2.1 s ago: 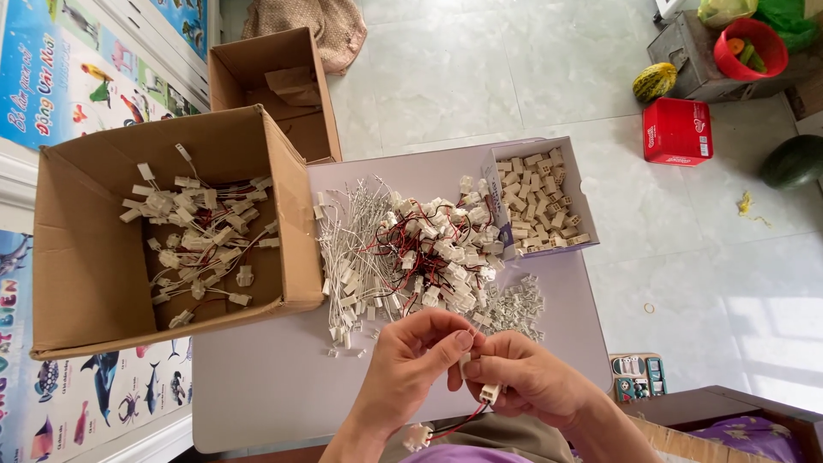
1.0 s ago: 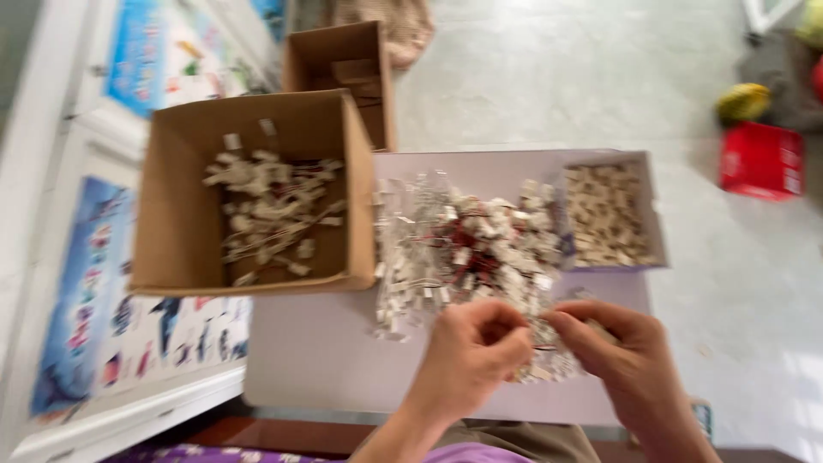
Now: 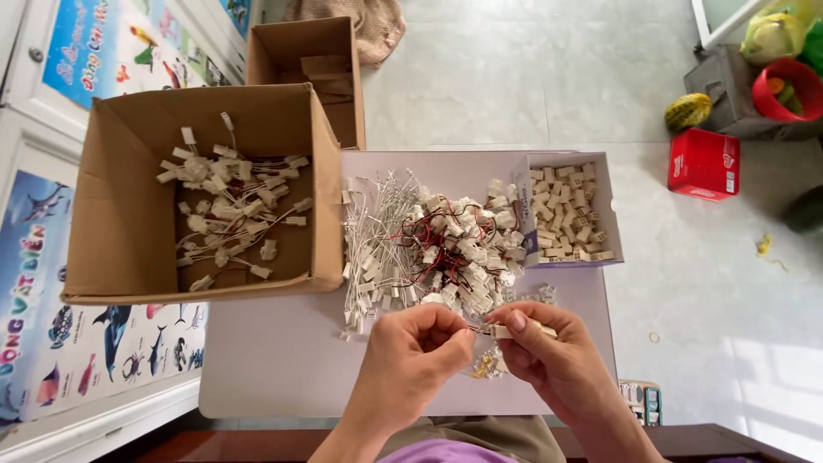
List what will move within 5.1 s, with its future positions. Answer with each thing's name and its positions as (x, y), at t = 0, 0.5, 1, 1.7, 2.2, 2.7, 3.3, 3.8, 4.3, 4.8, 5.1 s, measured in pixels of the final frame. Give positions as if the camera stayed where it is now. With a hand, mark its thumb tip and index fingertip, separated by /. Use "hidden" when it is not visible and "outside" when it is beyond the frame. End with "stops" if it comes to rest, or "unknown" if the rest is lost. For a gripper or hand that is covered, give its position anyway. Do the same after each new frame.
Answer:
wire harness with white plugs and terminal block: (486, 329) (483, 332) (477, 335) (479, 336) (482, 332) (493, 343) (498, 347) (542, 362) (551, 364) (520, 348) (525, 348)
beige terminal block: (543, 331) (544, 329) (534, 336) (537, 335) (535, 336) (541, 335) (540, 341) (623, 338) (633, 346) (561, 343) (568, 339)
left hand: (470, 338)/(470, 344) (473, 349)/(464, 357) (477, 343)/(468, 342) (477, 349)/(467, 348) (474, 334)/(474, 328) (479, 355)/(478, 347) (489, 359)/(488, 349) (478, 353)/(474, 353) (498, 337)/(492, 329) (517, 332)/(515, 323) (523, 342)/(526, 331)
right hand: (517, 316)/(494, 322) (505, 318)/(487, 323) (493, 323)/(479, 333) (493, 323)/(483, 342) (497, 317)/(484, 331) (504, 311)/(489, 335) (502, 318)/(485, 338) (583, 323)/(570, 347) (595, 328)/(582, 352) (525, 336)/(512, 345) (534, 330)/(521, 334)

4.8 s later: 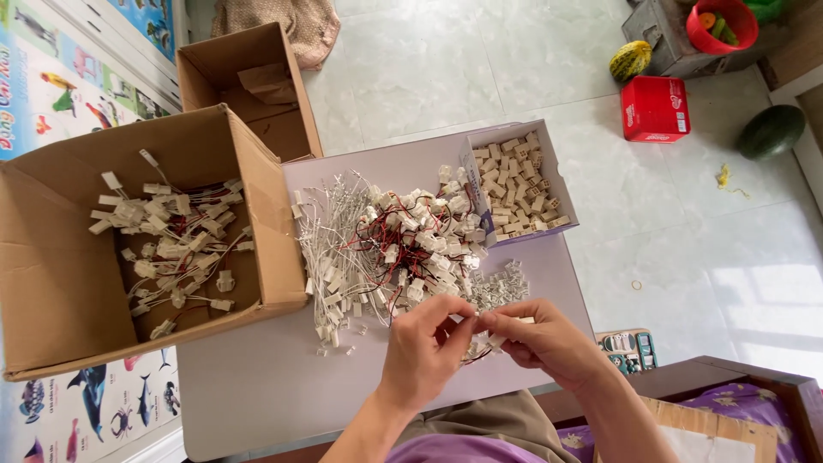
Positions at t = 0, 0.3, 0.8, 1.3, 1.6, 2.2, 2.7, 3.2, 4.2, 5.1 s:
beige terminal block: (523, 320) (526, 316) (525, 307) (519, 311) (491, 314) hidden hidden hidden hidden (509, 315)
red and black wire with white plug: hidden hidden hidden hidden hidden hidden (407, 301) (435, 303) (430, 342) (439, 358)
left hand: (473, 320)/(469, 311) (474, 330)/(474, 319) (467, 338)/(461, 319) (464, 338)/(460, 323) (384, 311)/(392, 292) (419, 244)/(399, 220) (402, 304)/(390, 297) (421, 291)/(433, 292) (422, 306)/(439, 304) (444, 330)/(453, 341)
right hand: (488, 321)/(478, 332) (492, 314)/(482, 320) (489, 301)/(489, 309) (472, 303)/(475, 316) (458, 304)/(453, 319) (475, 285)/(454, 288) (428, 297)/(437, 325) (450, 318)/(450, 343) (449, 373)/(436, 390) (467, 306)/(452, 311)

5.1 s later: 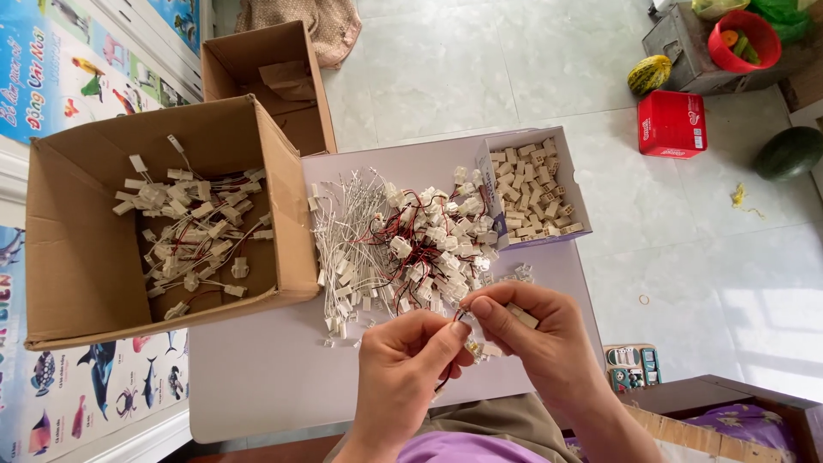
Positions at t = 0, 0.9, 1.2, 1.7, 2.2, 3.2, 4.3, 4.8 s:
beige terminal block: (522, 315) (485, 334) (467, 326) (478, 323) (479, 324) (467, 339) hidden (485, 322)
red and black wire with white plug: (450, 354) (433, 363) (431, 366) (457, 338) (458, 340) (457, 342) (486, 358) (479, 349)
left hand: (457, 326)/(465, 338) (441, 329)/(444, 342) (443, 339)/(444, 352) (443, 354)/(432, 370) (446, 356)/(427, 371) (446, 347)/(442, 362) (470, 322)/(467, 318) (476, 332)/(477, 315)
right hand: (481, 304)/(465, 308) (500, 306)/(463, 277) (487, 324)/(463, 308) (501, 315)/(477, 308) (499, 317)/(474, 310) (473, 336)/(455, 327) (509, 320)/(496, 323) (498, 308)/(483, 312)

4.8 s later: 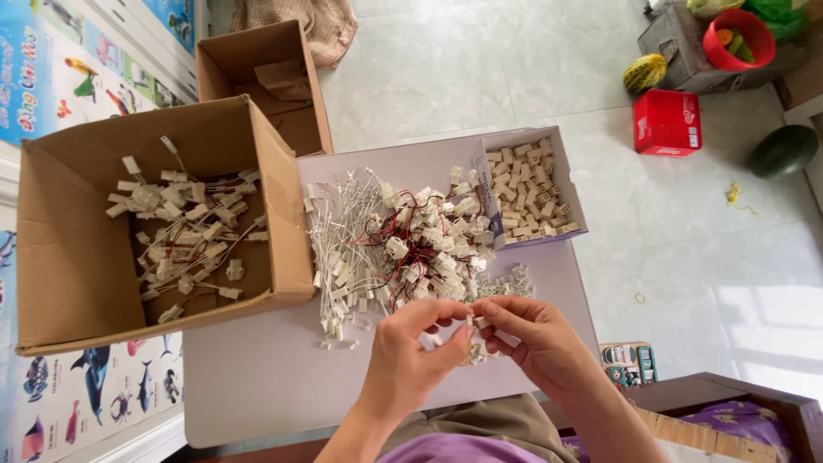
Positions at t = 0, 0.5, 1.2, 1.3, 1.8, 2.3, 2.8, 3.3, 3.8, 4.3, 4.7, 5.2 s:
beige terminal block: (478, 320) (476, 317) (477, 321) (473, 323) (462, 341) (411, 367) (429, 377) (440, 322) (445, 329) (447, 333) (457, 327) (465, 341)
red and black wire with white plug: (473, 347) (454, 326) (466, 340) (467, 342) (441, 373) (402, 410) (432, 421) (423, 354) (427, 362) (432, 369) (441, 365) (451, 381)
white wire with white plug: hidden hidden hidden hidden hidden (384, 326) (364, 339) (374, 380) (371, 413) (386, 392) (402, 381) (412, 364)
left hand: (470, 330)/(470, 313) (466, 329)/(461, 307) (473, 336)/(474, 310) (468, 336)/(468, 312) (356, 289)/(352, 291) (384, 321)/(385, 332) (347, 305)/(351, 307) (396, 332)/(401, 340) (409, 321)/(417, 335) (417, 329)/(423, 342) (412, 337)/(430, 336) (432, 349)/(425, 346)
right hand: (492, 306)/(476, 310) (493, 302)/(479, 307) (493, 307)/(484, 311) (488, 310)/(480, 313) (464, 318)/(460, 334) (394, 344)/(391, 360) (405, 362)/(401, 374) (434, 300)/(417, 304) (437, 304)/(427, 315) (436, 307)/(427, 318) (450, 302)/(435, 308) (466, 315)/(445, 317)

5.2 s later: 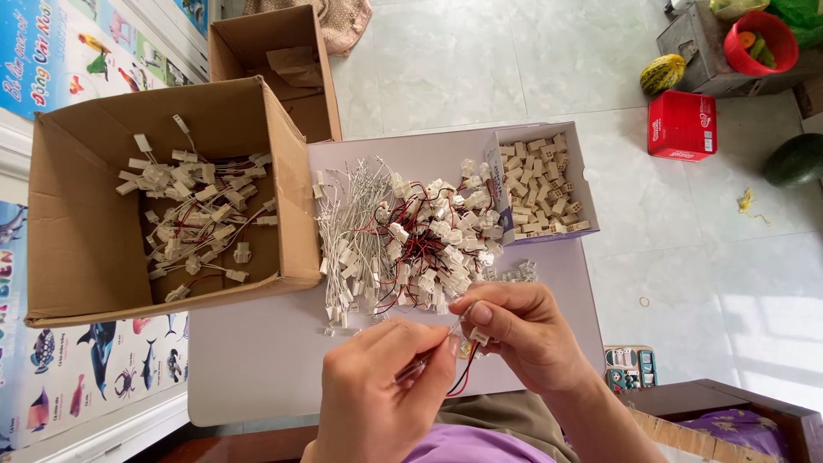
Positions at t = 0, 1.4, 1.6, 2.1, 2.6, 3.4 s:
beige terminal block: (480, 336) (461, 323) (450, 328) hidden hidden hidden
red and black wire with white plug: (464, 374) (441, 363) (444, 339) hidden hidden (509, 351)
white wire with white plug: (427, 355) (447, 337) (443, 333) (442, 338) (440, 342) (475, 372)
left hand: (449, 341)/(443, 337) (439, 346)/(434, 365) (438, 342)/(439, 358) (448, 341)/(452, 349) (466, 330)/(457, 340) (503, 313)/(500, 311)
right hand: (482, 309)/(460, 310) (466, 303)/(455, 307) (461, 306)/(451, 308) (458, 319)/(454, 316) (471, 309)/(463, 307) (528, 307)/(512, 310)

